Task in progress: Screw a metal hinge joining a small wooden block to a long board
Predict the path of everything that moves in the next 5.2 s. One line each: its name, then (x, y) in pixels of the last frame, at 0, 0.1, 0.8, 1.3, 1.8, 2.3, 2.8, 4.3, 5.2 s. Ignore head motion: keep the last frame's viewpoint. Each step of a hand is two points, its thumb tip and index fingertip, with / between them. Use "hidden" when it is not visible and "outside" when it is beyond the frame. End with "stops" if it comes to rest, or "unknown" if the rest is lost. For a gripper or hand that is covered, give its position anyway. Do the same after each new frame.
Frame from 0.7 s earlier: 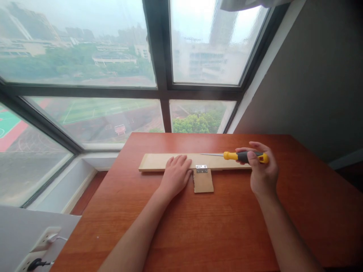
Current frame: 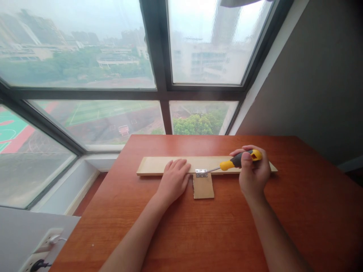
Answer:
yellow and black screwdriver: (234, 162) (233, 161) (222, 170) (216, 171) (217, 167) (212, 152) (206, 151) (212, 152) (211, 147)
left hand: (188, 174)/(192, 168) (189, 174)/(193, 168) (192, 175)/(199, 171) (202, 176)/(205, 176) (202, 173)/(201, 176) (201, 169)/(205, 172) (199, 171)/(200, 173) (198, 182)/(194, 186) (198, 182)/(194, 186)
right hand: (243, 154)/(244, 152) (244, 154)/(245, 152) (221, 175)/(230, 160) (216, 182)/(218, 161) (209, 175)/(220, 156) (212, 156)/(204, 135) (208, 151)/(199, 137) (213, 149)/(208, 139) (208, 147)/(210, 134)

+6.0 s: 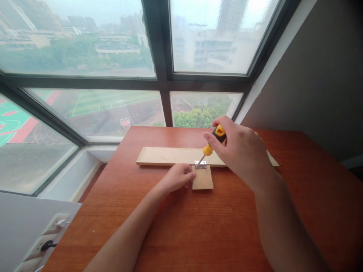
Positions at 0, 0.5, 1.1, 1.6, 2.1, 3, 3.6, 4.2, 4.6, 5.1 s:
right hand: (210, 136)/(213, 129) (217, 132)/(216, 124) (214, 134)/(213, 124) (215, 136)/(212, 128) (216, 142)/(208, 124) (213, 140)/(209, 127) (214, 137)/(210, 130) (213, 136)/(212, 128) (210, 134)/(209, 127) (216, 134)/(213, 125)

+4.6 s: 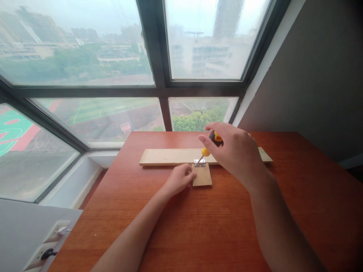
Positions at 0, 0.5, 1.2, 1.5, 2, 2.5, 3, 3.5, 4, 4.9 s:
left hand: (196, 174)/(192, 176) (196, 174)/(192, 176) (196, 174)/(192, 176) (196, 174)/(192, 176) (196, 174)/(192, 176) (197, 175)/(192, 176) (196, 174)/(192, 176) (196, 175)/(193, 176) (194, 172)/(191, 176) (195, 164)/(197, 164)
right hand: (205, 138)/(205, 131) (211, 138)/(208, 129) (207, 137)/(208, 132) (208, 138)/(210, 127) (210, 138)/(212, 135) (215, 143)/(209, 134) (210, 145)/(208, 132) (209, 142)/(208, 132) (208, 140)/(204, 130) (213, 136)/(210, 125)

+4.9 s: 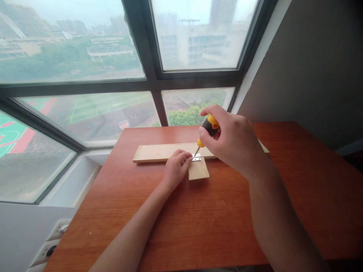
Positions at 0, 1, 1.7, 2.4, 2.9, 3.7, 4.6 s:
yellow and black screwdriver: (206, 131) (201, 134) (199, 135) (198, 138) (200, 135) (201, 131) (240, 142)
left hand: (190, 159)/(192, 158) (190, 159)/(191, 159) (191, 160)/(192, 161) (191, 161)/(192, 160) (190, 160)/(192, 160) (191, 158)/(192, 159) (208, 171)/(209, 171)
right hand: (204, 129)/(201, 118) (196, 132)/(195, 123) (198, 134)/(193, 126) (194, 139)/(193, 127) (195, 134)/(195, 126) (201, 133)/(196, 118) (251, 134)/(253, 139)

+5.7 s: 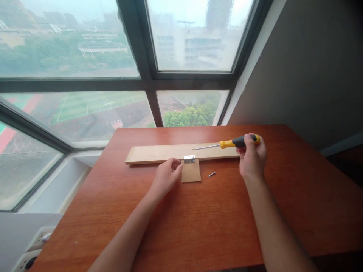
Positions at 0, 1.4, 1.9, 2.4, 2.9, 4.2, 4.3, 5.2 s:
yellow and black screwdriver: (235, 142) (225, 153) (212, 150) (200, 136) (203, 138) (207, 138) stops
left hand: (182, 166)/(181, 166) (190, 173)/(187, 168) (190, 174)/(188, 168) (190, 173)/(189, 167) (190, 171)/(188, 168) (189, 170)/(188, 167) stops
right hand: (247, 135)/(249, 138) (230, 151)/(242, 141) (215, 152)/(219, 136) (201, 135)/(200, 122) (206, 135)/(200, 126) (208, 134)/(205, 123) (207, 134)/(204, 122) (204, 131)/(205, 123)

